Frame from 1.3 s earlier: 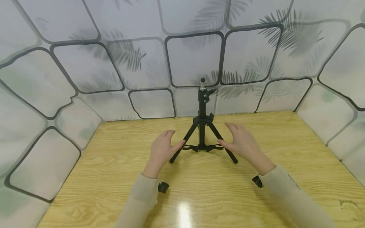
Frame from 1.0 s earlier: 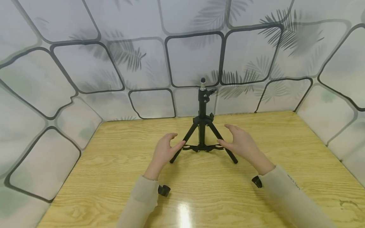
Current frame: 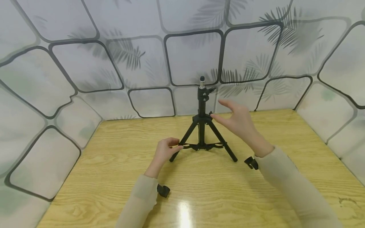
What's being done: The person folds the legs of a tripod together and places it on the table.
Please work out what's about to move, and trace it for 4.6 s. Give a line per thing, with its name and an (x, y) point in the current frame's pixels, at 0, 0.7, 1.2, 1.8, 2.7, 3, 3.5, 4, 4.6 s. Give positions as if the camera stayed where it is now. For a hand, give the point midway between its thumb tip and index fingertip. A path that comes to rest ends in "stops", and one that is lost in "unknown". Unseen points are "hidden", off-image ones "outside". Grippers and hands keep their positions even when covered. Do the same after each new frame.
left hand: (181, 143) (182, 146) (183, 146) (184, 143) (187, 141) (188, 140) (189, 139) (190, 138) (192, 136)
right hand: (215, 108) (205, 86) stops

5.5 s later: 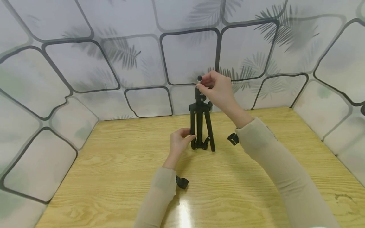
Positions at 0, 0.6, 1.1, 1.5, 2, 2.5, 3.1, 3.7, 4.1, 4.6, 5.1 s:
right hand: (200, 84) (200, 83) (201, 84) (213, 105) (211, 122) (209, 125) (208, 125) stops

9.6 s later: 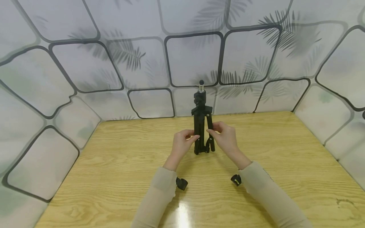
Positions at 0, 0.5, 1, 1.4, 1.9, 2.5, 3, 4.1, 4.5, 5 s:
black folding tripod: (201, 125) (201, 124) (201, 125) (201, 125) (201, 125) (201, 124) (201, 125) (197, 127) (198, 131) (198, 135)
left hand: (199, 134) (199, 134) (199, 134) (199, 135) (199, 135) (190, 104) (204, 84) (165, 111) (162, 124) (161, 134)
right hand: (208, 128) (207, 127) (207, 128) (206, 139) (207, 147) (207, 148) (208, 150) (227, 137) (230, 134) (231, 133)

